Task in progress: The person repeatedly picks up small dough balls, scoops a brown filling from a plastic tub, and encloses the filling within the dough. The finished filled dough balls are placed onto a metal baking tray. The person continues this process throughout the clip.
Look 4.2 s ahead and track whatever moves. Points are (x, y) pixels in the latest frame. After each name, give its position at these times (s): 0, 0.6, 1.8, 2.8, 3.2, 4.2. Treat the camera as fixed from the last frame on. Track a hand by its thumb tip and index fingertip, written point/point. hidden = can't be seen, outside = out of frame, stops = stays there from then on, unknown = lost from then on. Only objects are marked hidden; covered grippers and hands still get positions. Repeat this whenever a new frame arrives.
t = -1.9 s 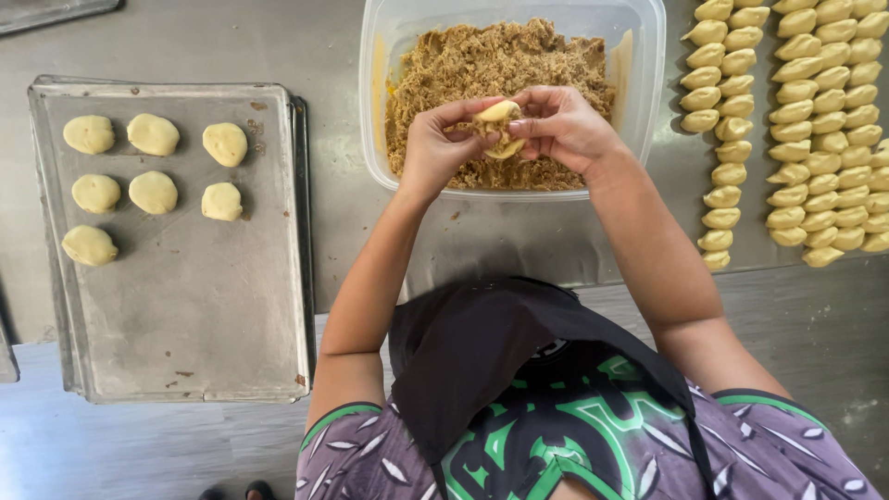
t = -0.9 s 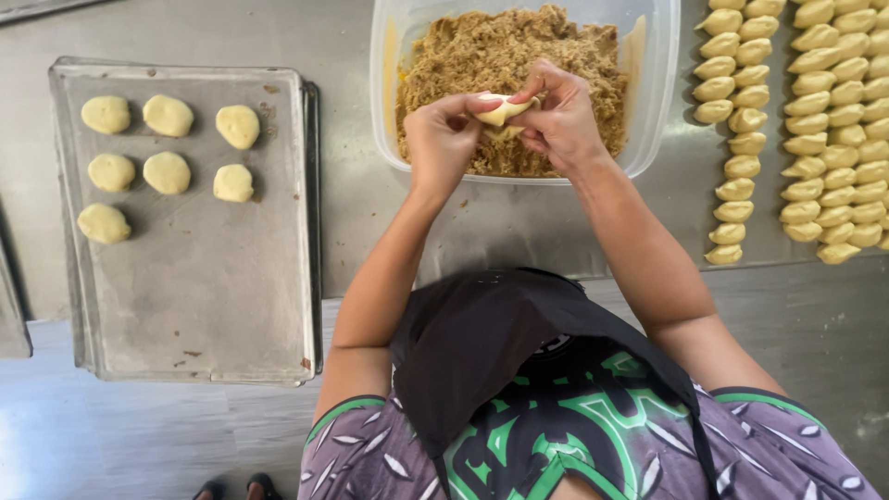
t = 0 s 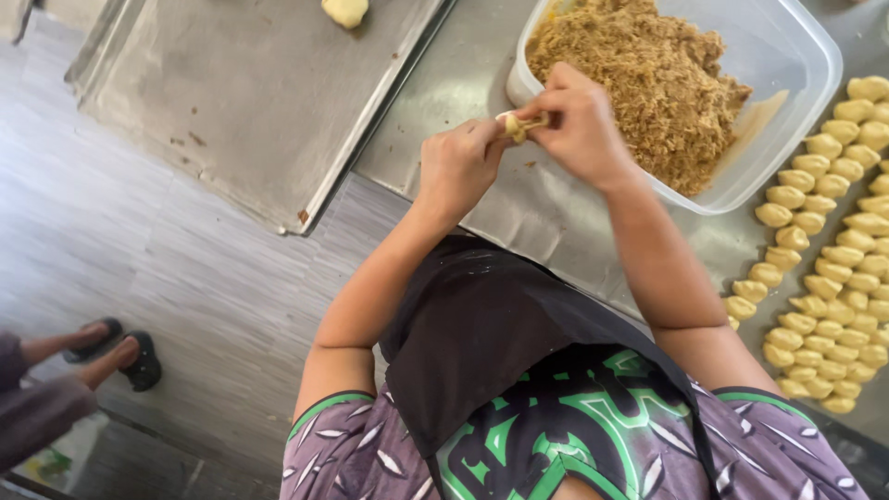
pale yellow dough ball: (517, 128) (471, 155) (475, 144) (257, 6) stops
left hand: (506, 138)/(497, 130) (474, 168)/(462, 147) (470, 156)/(465, 147) (221, 19)/outside outside (737, 257)/(763, 242)
right hand: (524, 130)/(522, 115) (477, 167)/(463, 144) (487, 149)/(479, 138) outside outside (767, 217)/(795, 205)

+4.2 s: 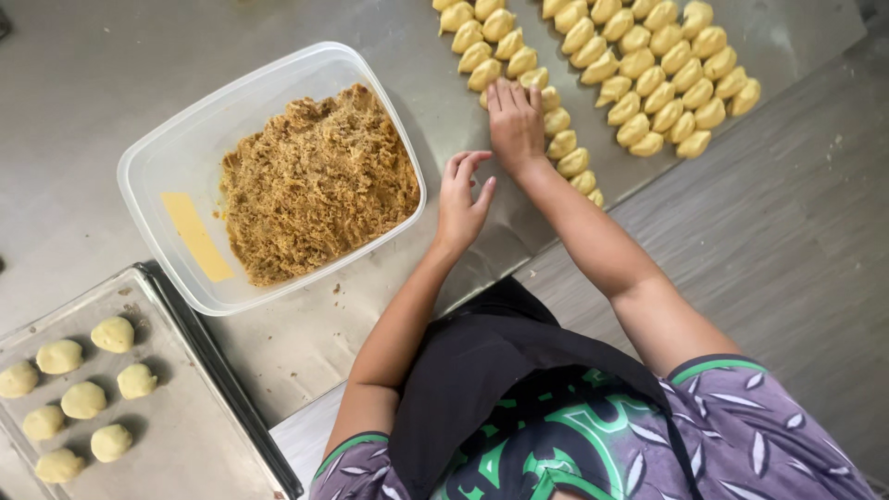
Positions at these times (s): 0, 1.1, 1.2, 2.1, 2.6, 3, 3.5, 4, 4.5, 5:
pale yellow dough ball: (490, 99) (226, 206) (232, 198) (237, 197) (215, 208) (211, 207) (189, 213) (233, 201) (257, 208) (207, 265)
pinch of brown filling: hidden hidden hidden (248, 151) (234, 193) (240, 193) (247, 193) (254, 193) (275, 201) (228, 248)
left hand: (494, 177)/(490, 151) (208, 196)/(222, 195) (214, 186)/(229, 184) (241, 197)/(240, 176) (241, 198)/(239, 172) (234, 200)/(229, 175) (224, 205)/(223, 179) (229, 199)/(233, 173) (263, 203)/(255, 184) (242, 274)/(202, 238)
right hand: (493, 103)/(491, 78) (308, 121)/(283, 101) (299, 126)/(270, 103) (250, 162)/(233, 150) (212, 209)/(193, 202) (217, 194)/(202, 193) (212, 250)/(167, 203) (269, 159)/(260, 156) (272, 191)/(269, 182) (253, 253)/(216, 230)

